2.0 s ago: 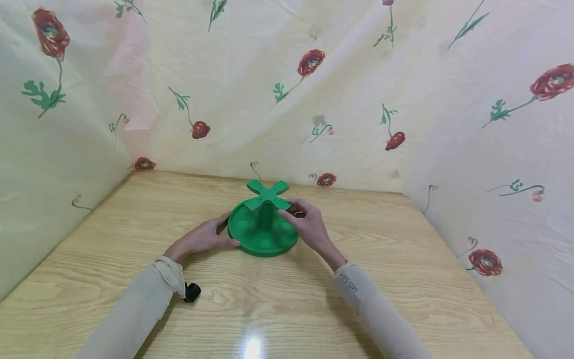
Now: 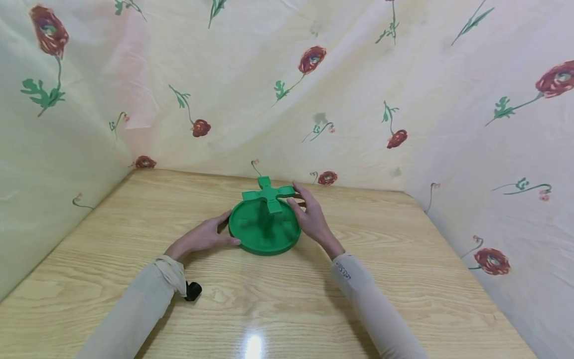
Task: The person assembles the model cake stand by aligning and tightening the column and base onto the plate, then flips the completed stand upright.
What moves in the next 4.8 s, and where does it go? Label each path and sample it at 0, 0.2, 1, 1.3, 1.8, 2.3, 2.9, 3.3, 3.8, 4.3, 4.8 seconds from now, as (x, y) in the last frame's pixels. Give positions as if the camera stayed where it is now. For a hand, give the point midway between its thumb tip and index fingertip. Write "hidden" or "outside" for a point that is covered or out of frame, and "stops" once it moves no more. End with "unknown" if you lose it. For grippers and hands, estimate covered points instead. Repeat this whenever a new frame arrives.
right hand: (300, 191) (300, 191) (299, 199) (299, 202) (295, 206) (290, 211) (302, 203) (302, 195) (301, 195) (300, 200) (297, 204)

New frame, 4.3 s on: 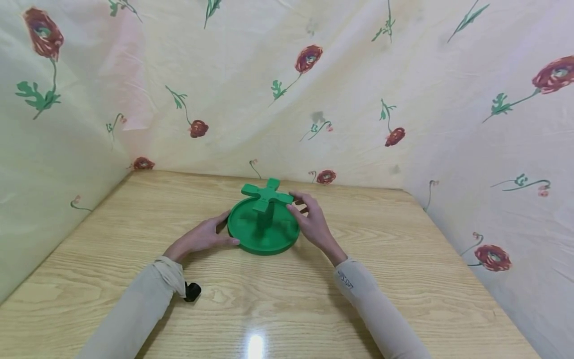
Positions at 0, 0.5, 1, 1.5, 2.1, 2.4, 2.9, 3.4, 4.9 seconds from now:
right hand: (299, 200) (295, 204) (290, 209) (295, 207) (299, 193) (298, 195) (297, 201) (297, 204) (294, 207)

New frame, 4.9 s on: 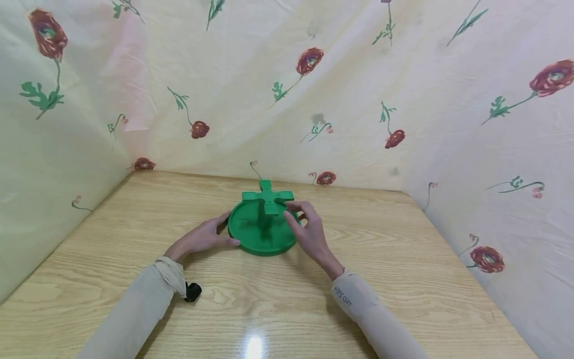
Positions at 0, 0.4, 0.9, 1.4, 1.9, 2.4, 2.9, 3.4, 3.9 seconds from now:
right hand: (295, 208) (301, 199) (298, 196) (298, 198) (298, 201) (297, 204) (294, 207) (292, 210) (290, 213)

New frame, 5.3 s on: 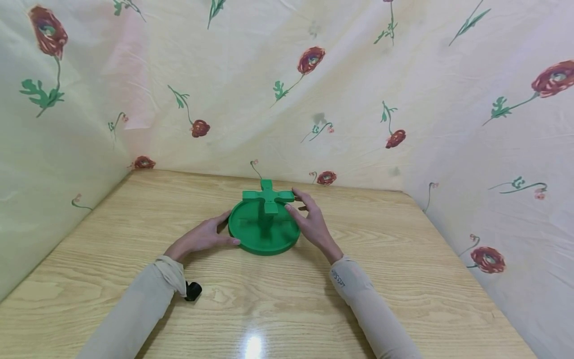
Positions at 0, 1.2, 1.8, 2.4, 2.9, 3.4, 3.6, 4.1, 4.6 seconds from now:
right hand: (299, 197) (299, 201) (298, 204) (296, 207) (296, 207) (301, 205) (308, 209) (305, 227) (304, 229)

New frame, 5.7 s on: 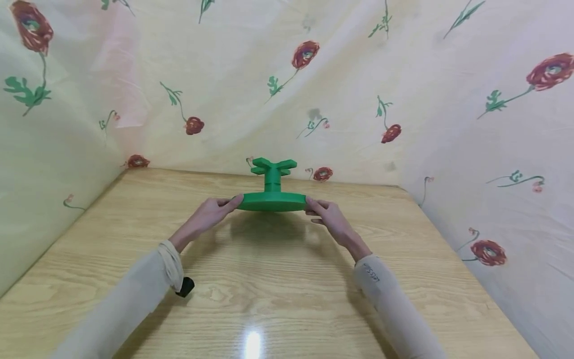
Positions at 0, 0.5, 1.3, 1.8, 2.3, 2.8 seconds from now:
green model cake stand: (273, 193) (274, 201) (274, 205) stops

